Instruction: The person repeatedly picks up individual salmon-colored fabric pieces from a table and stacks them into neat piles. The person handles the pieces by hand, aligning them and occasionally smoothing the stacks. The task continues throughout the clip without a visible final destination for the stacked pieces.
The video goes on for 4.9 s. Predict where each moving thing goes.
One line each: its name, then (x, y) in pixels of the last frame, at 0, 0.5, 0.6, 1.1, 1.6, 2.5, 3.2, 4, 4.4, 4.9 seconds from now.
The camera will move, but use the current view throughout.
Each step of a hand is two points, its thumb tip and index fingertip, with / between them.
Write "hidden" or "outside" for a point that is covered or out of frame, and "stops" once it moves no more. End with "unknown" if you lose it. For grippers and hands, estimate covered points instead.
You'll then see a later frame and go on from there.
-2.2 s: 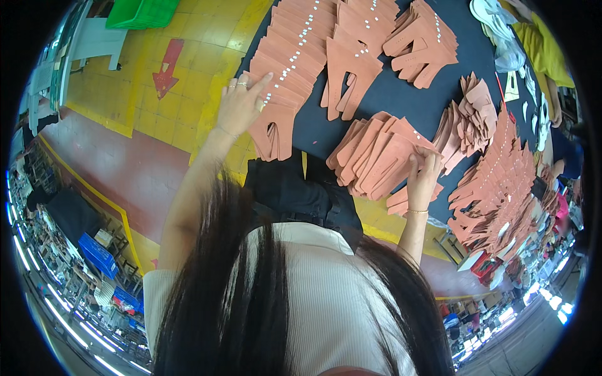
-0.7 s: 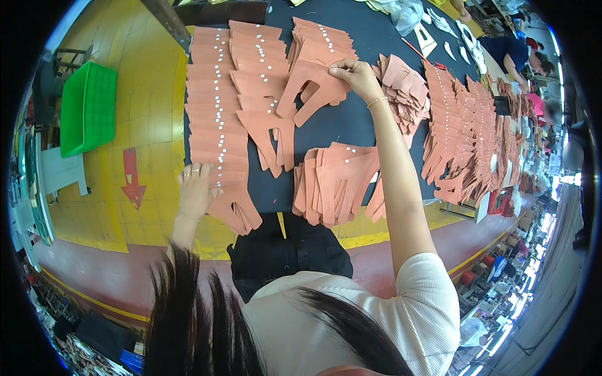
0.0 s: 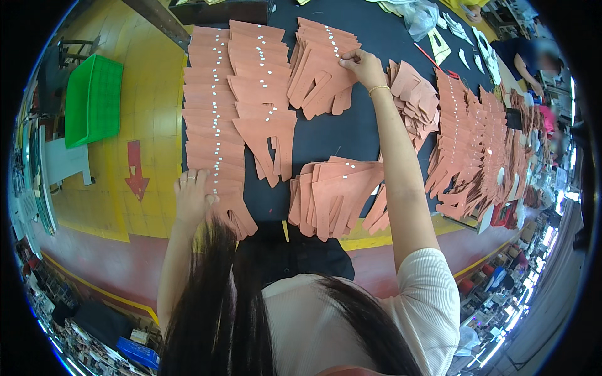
salmon slotted fabric piece: hidden hidden hidden hidden hidden (219, 184) (326, 78) (335, 79) stops
salmon slotted fabric piece: (341, 192) (341, 192) (341, 192) (341, 192) (341, 192) (341, 192) (341, 192) (341, 192) (341, 192) (337, 206)
left hand: (215, 198)/(207, 172) (216, 199)/(208, 171) (216, 199)/(208, 171) (216, 197)/(209, 171) (220, 195)/(213, 178) (218, 199)/(216, 192) (214, 195)/(211, 176) (211, 194)/(208, 172) (212, 191)/(209, 170) (219, 192)/(215, 171)
right hand: (340, 63)/(345, 58) (339, 60)/(344, 56) (338, 59)/(343, 56) (339, 61)/(346, 52) (233, 167)/(233, 163) (232, 172)/(237, 168) (341, 66)/(346, 64) (347, 87)/(353, 76) (349, 178)/(350, 166) (355, 190)/(356, 185)

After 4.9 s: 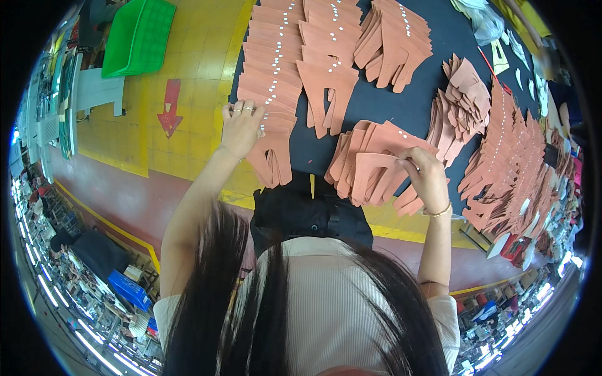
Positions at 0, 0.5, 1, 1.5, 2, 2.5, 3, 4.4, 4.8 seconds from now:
salmon slotted fabric piece: (383, 169) (394, 54) (394, 51) (394, 51) (399, 53) (399, 53) (399, 53) hidden hidden
salmon slotted fabric piece: hidden hidden hidden hidden hidden (265, 111) (258, 110) (396, 54) (396, 53)
left hand: (260, 133)/(261, 111) (256, 136)/(257, 115) (256, 138)/(256, 115) (258, 136)/(258, 116) (262, 134)/(262, 117) (263, 134)/(262, 127) (255, 137)/(255, 132) (251, 130)/(251, 107) (249, 129)/(251, 106)
right hand: (401, 162)/(404, 157) (410, 51)/(411, 48) (406, 45)/(413, 38) (408, 47)/(414, 42) (338, 68)/(337, 61) (284, 115)/(284, 100) (265, 126)/(267, 114) (410, 49)/(413, 49) (410, 48)/(419, 45)

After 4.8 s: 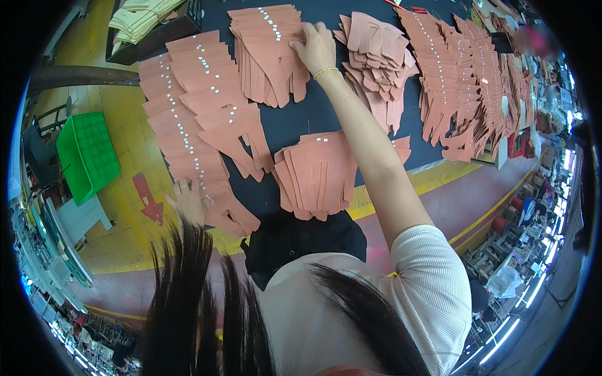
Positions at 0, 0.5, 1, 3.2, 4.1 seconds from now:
salmon slotted fabric piece: (324, 160) (324, 160) (324, 160) (323, 162) (289, 123)
left hand: (207, 201)/(196, 182) (208, 197)/(197, 180) (213, 196)/(198, 174) (213, 197)/(198, 174) (212, 208)/(202, 197)
right hand: (293, 42)/(300, 33) (330, 129)/(330, 123) (340, 144)/(334, 129) (340, 146)/(336, 136) (310, 97)/(306, 92)

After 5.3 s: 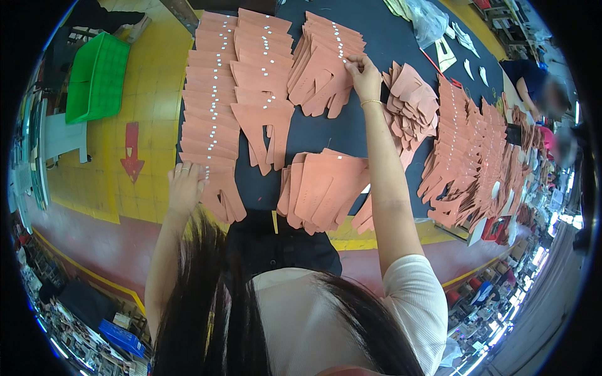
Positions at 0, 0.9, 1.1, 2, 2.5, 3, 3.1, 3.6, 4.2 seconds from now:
salmon slotted fabric piece: hidden hidden hidden (242, 126) (328, 81) (329, 78) (327, 82) (334, 77) (338, 80)
right hand: (347, 64)/(350, 59) (320, 72)/(323, 61) (238, 140)/(238, 135) (269, 113)/(267, 109) (342, 73)/(346, 70) (343, 72)/(343, 73) (344, 73)/(344, 73) (346, 71)/(353, 69) (346, 153)/(350, 141)

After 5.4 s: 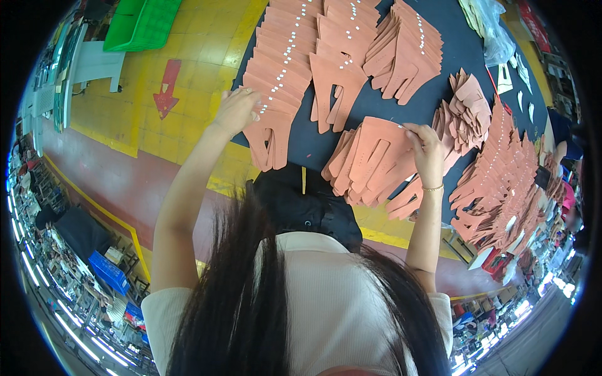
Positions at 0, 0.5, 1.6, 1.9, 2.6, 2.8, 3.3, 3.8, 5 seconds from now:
salmon slotted fabric piece: (385, 144) (390, 123) (405, 66) (404, 64) (409, 68) stops
right hand: (408, 133)/(405, 126) (410, 114)/(407, 107) (422, 68)/(422, 65) (423, 66)/(426, 64) (424, 65)/(429, 59) (398, 53)/(400, 47) (286, 138)/(281, 137) (284, 101)/(279, 99) (292, 77)/(297, 56)

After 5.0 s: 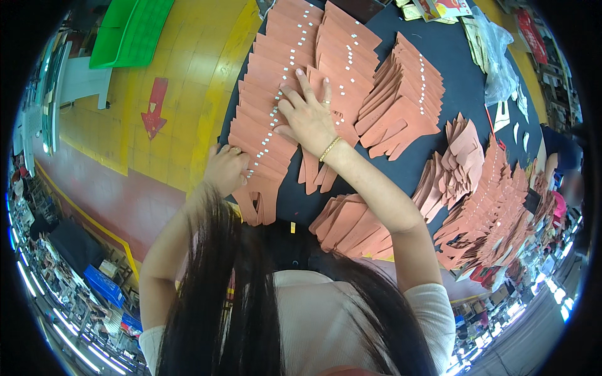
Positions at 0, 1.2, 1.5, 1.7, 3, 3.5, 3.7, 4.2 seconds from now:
right hand: (279, 131)/(285, 109) (278, 129)/(280, 92) (277, 131)/(289, 74) (277, 130)/(288, 76) (272, 130)/(277, 87) stops

